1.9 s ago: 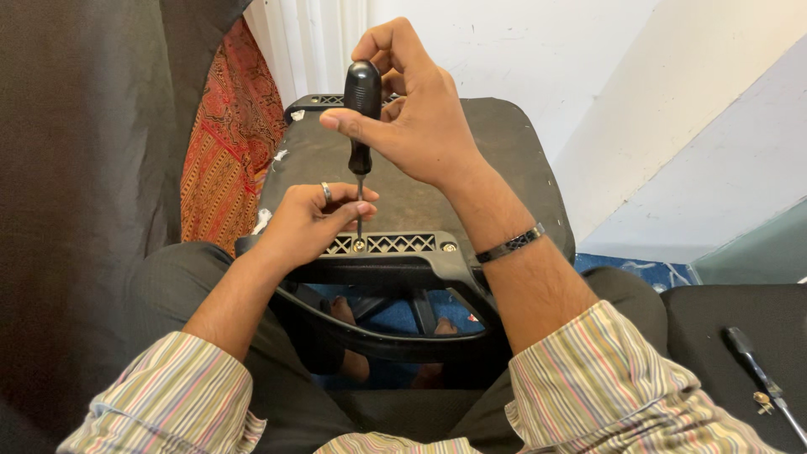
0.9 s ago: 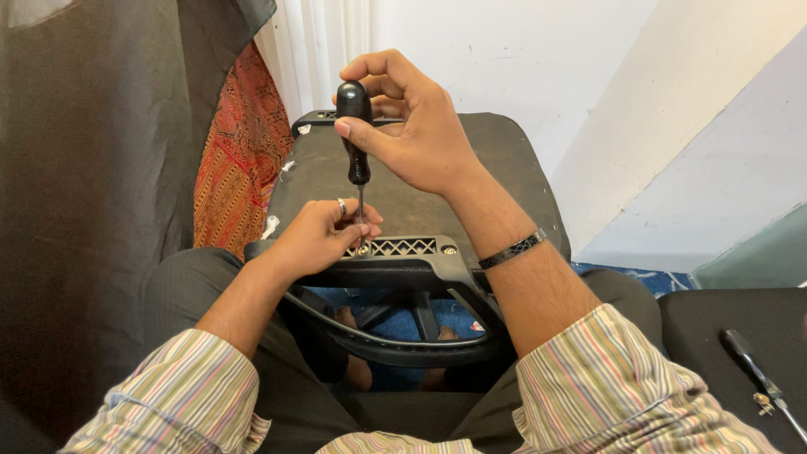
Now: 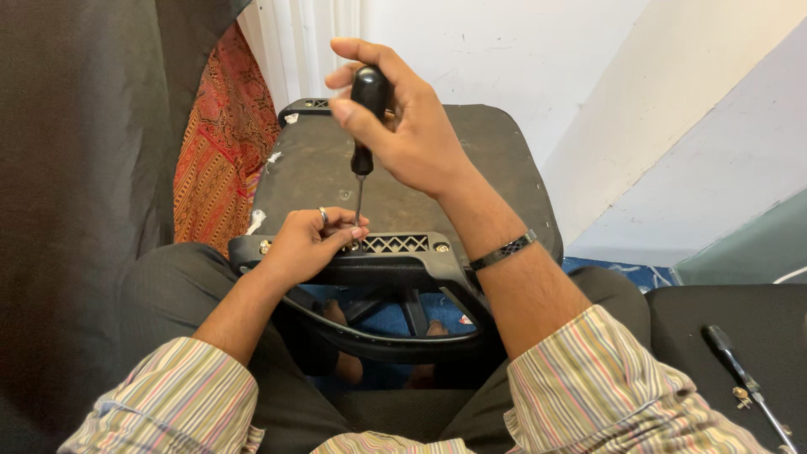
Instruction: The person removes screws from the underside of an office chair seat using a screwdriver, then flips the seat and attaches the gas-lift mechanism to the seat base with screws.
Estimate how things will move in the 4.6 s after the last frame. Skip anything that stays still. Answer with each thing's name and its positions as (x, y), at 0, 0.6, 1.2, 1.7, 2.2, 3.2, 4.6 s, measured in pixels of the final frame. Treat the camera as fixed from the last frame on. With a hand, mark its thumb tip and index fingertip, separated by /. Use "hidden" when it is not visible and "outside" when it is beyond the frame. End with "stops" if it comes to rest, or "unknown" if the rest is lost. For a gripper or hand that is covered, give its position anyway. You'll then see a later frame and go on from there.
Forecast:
black-handled screwdriver: (364, 145) (355, 150) (355, 151) (385, 163) (394, 170) (399, 169) (384, 162)
brass screw: (356, 245) (353, 249) (357, 247) (364, 253) (369, 259) stops
left hand: (356, 231)/(363, 223) (357, 229)/(358, 219) (315, 195)/(305, 189) (261, 191)/(247, 224) (272, 207)/(276, 226) (273, 210)/(274, 230) (274, 211)/(269, 236)
right hand: (333, 105)/(332, 43) (327, 130)/(334, 92) (331, 127)/(326, 87) (370, 69)/(372, 111) (409, 58)/(394, 109) (401, 80)/(390, 111) (346, 127)/(383, 103)

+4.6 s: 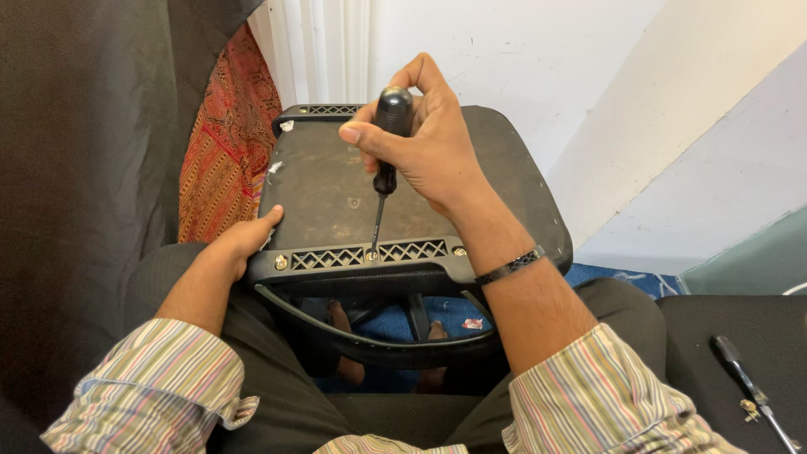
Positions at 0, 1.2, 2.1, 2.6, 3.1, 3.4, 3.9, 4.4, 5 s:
black-handled screwdriver: (387, 161) (389, 179) (417, 175) (409, 163) (405, 180) (413, 172) (429, 156) (413, 161) (411, 162)
left hand: (279, 208)/(274, 233) (283, 211)/(274, 239) (282, 215)/(275, 240) (280, 216)/(277, 239) (282, 217)/(283, 241) (285, 217)/(286, 242) (285, 218)/(282, 241) (297, 220)/(271, 225) (314, 240)/(256, 205)
right hand: (351, 126)/(388, 103) (394, 120)/(392, 169) (433, 114)/(441, 137) (440, 83)/(413, 116) (431, 104)/(427, 157) (436, 93)/(424, 126) (475, 76)/(450, 87) (448, 76)/(431, 119) (443, 79)/(428, 116)

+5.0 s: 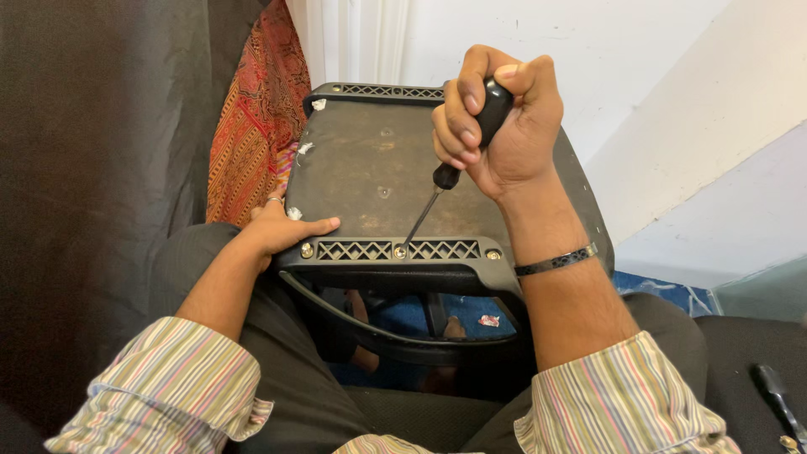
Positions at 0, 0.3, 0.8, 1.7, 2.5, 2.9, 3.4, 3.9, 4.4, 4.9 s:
black-handled screwdriver: (458, 156) (461, 155) (454, 158) (431, 147) (434, 160) (428, 163) (426, 158) (430, 163) (437, 157) (433, 153)
left hand: (336, 227)/(278, 185) (333, 222)/(269, 181) (335, 222)/(276, 184) (426, 183)/(425, 176) (434, 196)/(426, 175) (436, 198)/(412, 188) (426, 190)/(403, 168) (417, 217)/(415, 140) (385, 172)/(392, 125) (355, 175)/(373, 153)
right hand: (505, 64)/(483, 105) (514, 57)/(490, 109) (499, 59)/(479, 111) (455, 52)/(424, 69) (467, 67)/(433, 110) (452, 65)/(424, 112) (450, 63)/(419, 114) (453, 69)/(422, 123) (460, 58)/(428, 115) (467, 52)/(432, 99)

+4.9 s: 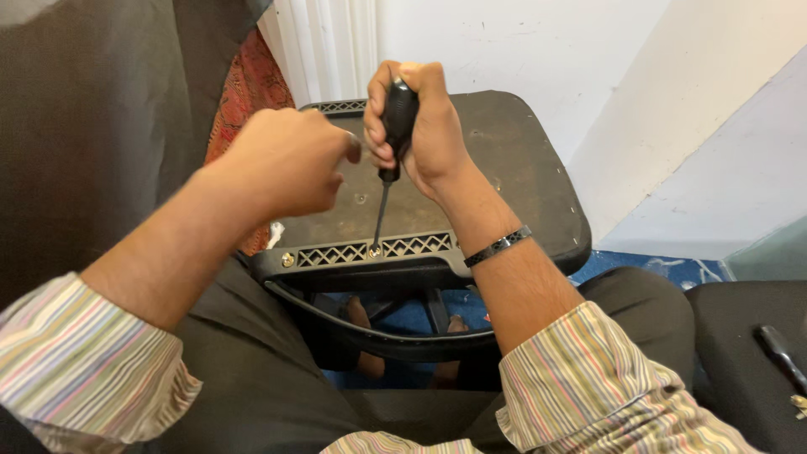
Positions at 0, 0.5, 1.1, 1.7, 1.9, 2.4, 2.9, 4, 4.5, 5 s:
black-handled screwdriver: (392, 155) (368, 153) (352, 147) (356, 166) (348, 163) (347, 164) (390, 138) (354, 142) (344, 148) (315, 146)
brass screw: (375, 251) (379, 249) (371, 247) (374, 249) (374, 251) (368, 250) (378, 240) (410, 239) stops
brass screw: hidden hidden hidden (281, 251) (281, 251) (281, 251) (281, 251) (320, 254) (322, 255) (312, 255)
left hand: (328, 184)/(344, 162) (384, 200)/(374, 194) (372, 223)/(377, 212) (378, 238)/(384, 233) (375, 232)/(383, 229) (375, 236)/(378, 229) (267, 196)/(276, 209) (336, 264)/(332, 255) stops
right hand: (411, 60)/(385, 106) (331, 78)/(336, 81) (308, 123)/(304, 66) (285, 72)/(330, 114) (300, 42)/(319, 93) (309, 51)/(317, 104) (394, 28)/(397, 53) (357, 23)/(352, 82) (343, 25)/(339, 84) (303, 35)/(283, 65)

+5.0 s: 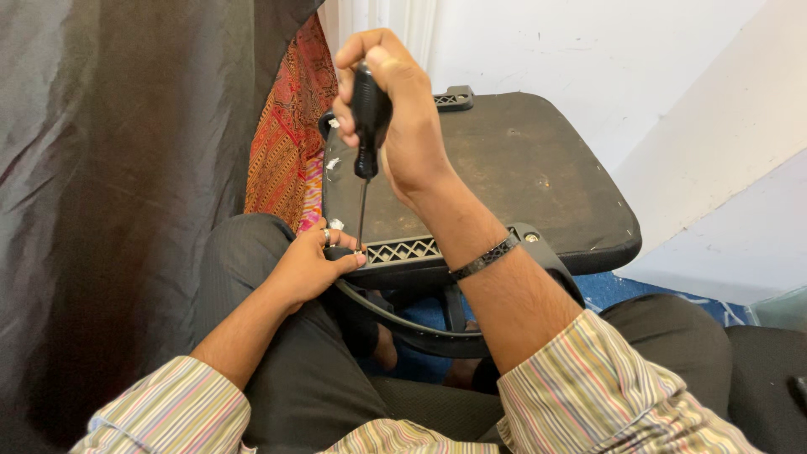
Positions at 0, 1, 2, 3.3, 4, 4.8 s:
black-handled screwdriver: (367, 146) (344, 154) (344, 150) (334, 157) stops
left hand: (361, 263)/(358, 253) (349, 194)/(352, 180) (350, 227)/(359, 215) (357, 238)/(368, 220) (356, 241)/(367, 224) (352, 240)/(361, 231)
right hand: (372, 37)/(345, 64) (301, 135)/(315, 78) (308, 124)/(318, 49) (315, 141)/(314, 77) (304, 142)/(310, 81) (300, 150)/(314, 85)

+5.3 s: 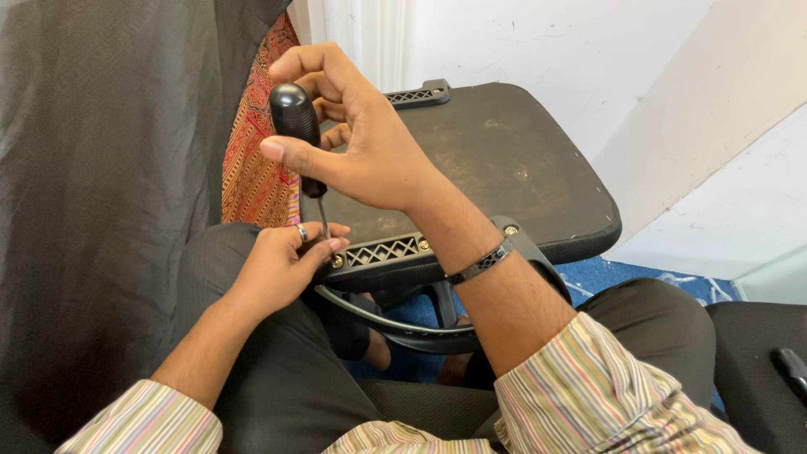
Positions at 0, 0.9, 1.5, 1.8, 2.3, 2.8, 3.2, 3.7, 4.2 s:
black-handled screwdriver: (308, 164) (307, 154) (314, 150) (314, 151) (311, 150) (323, 151) stops
right hand: (270, 148)/(275, 79) (290, 121)/(274, 82) (298, 108)/(270, 66) (309, 110)/(266, 61) (307, 101)/(272, 68) (310, 106)/(293, 69) (280, 120)/(288, 62) (287, 110)/(288, 80) (275, 107)/(295, 87)

